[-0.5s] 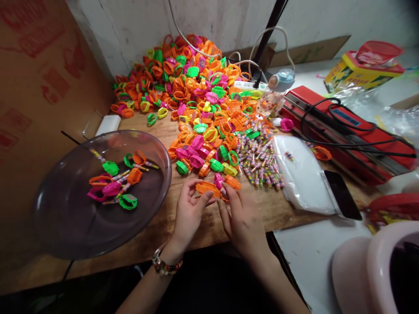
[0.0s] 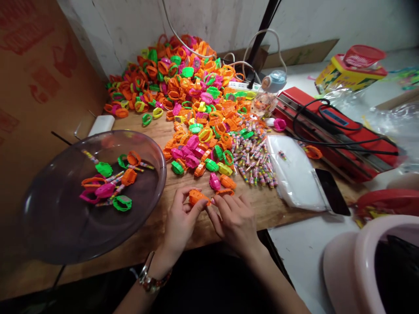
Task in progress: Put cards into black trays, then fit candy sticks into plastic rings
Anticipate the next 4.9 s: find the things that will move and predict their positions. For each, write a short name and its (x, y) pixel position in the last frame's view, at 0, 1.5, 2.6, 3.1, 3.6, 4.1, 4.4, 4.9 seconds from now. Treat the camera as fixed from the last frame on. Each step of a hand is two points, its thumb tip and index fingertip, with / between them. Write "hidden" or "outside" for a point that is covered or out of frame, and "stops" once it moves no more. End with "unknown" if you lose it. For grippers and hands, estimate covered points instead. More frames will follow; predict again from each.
orange plastic ring: (198, 198) (104, 220) stops
striped candy stick: (211, 202) (126, 218) stops
orange plastic ring: (225, 191) (214, 186) (198, 204) (115, 188) stops
striped candy stick: hidden (229, 187) (210, 208) hidden hidden hidden hidden hidden
pink plastic ring: (215, 182) (215, 182) (215, 182) (214, 181) (203, 194) (190, 196) (190, 197) (182, 203)
striped candy stick: hidden hidden hidden hidden hidden (244, 191) (221, 201) (205, 201)
left hand: (206, 199)/(197, 191) (218, 187)/(213, 178) (197, 203)/(195, 191) (220, 186)/(217, 180) (210, 196)/(196, 183) (196, 196)/(186, 189) (198, 199)/(191, 188) (193, 203)/(185, 191)
right hand: (209, 203)/(213, 201) (232, 194)/(225, 183) (208, 211)/(210, 206) (251, 183)/(255, 182) (250, 176)/(251, 173) (242, 191)/(242, 180) (222, 207)/(216, 196) (209, 211)/(200, 197)

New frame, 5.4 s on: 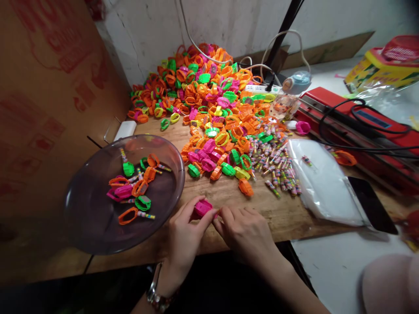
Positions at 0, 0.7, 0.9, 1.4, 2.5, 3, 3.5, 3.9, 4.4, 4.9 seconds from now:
pink plastic ring: (204, 209) (133, 182) (132, 195) stops
striped candy stick: (218, 215) (158, 182) (151, 188) stops
green plastic ring: (194, 171) (194, 171) (194, 171) (217, 185) (214, 206) (139, 164) stops
striped candy stick: hidden hidden hidden (247, 188) (226, 210) hidden hidden hidden hidden hidden
orange plastic ring: hidden hidden hidden (203, 173) (203, 173) (203, 172) (211, 182) (217, 191) (211, 192) (204, 205)
striped candy stick: hidden hidden hidden hidden hidden hidden (260, 189) (234, 192) (228, 191) (215, 205)
left hand: (214, 211)/(206, 198) (173, 191)/(147, 164) (198, 184)/(204, 165) (222, 192)/(221, 192) (219, 207)/(221, 210) (202, 179)/(200, 170) (216, 189)/(202, 174) (223, 195)/(215, 192) (219, 195)/(212, 196) (209, 210)/(206, 208)
right hand: (217, 212)/(223, 220) (259, 190)/(261, 178) (273, 187)/(269, 184) (251, 191)/(243, 185) (223, 209)/(229, 216) (278, 177)/(279, 170) (255, 189)/(255, 185) (235, 197)/(230, 189) (235, 200)/(224, 184) (217, 210)/(214, 199)

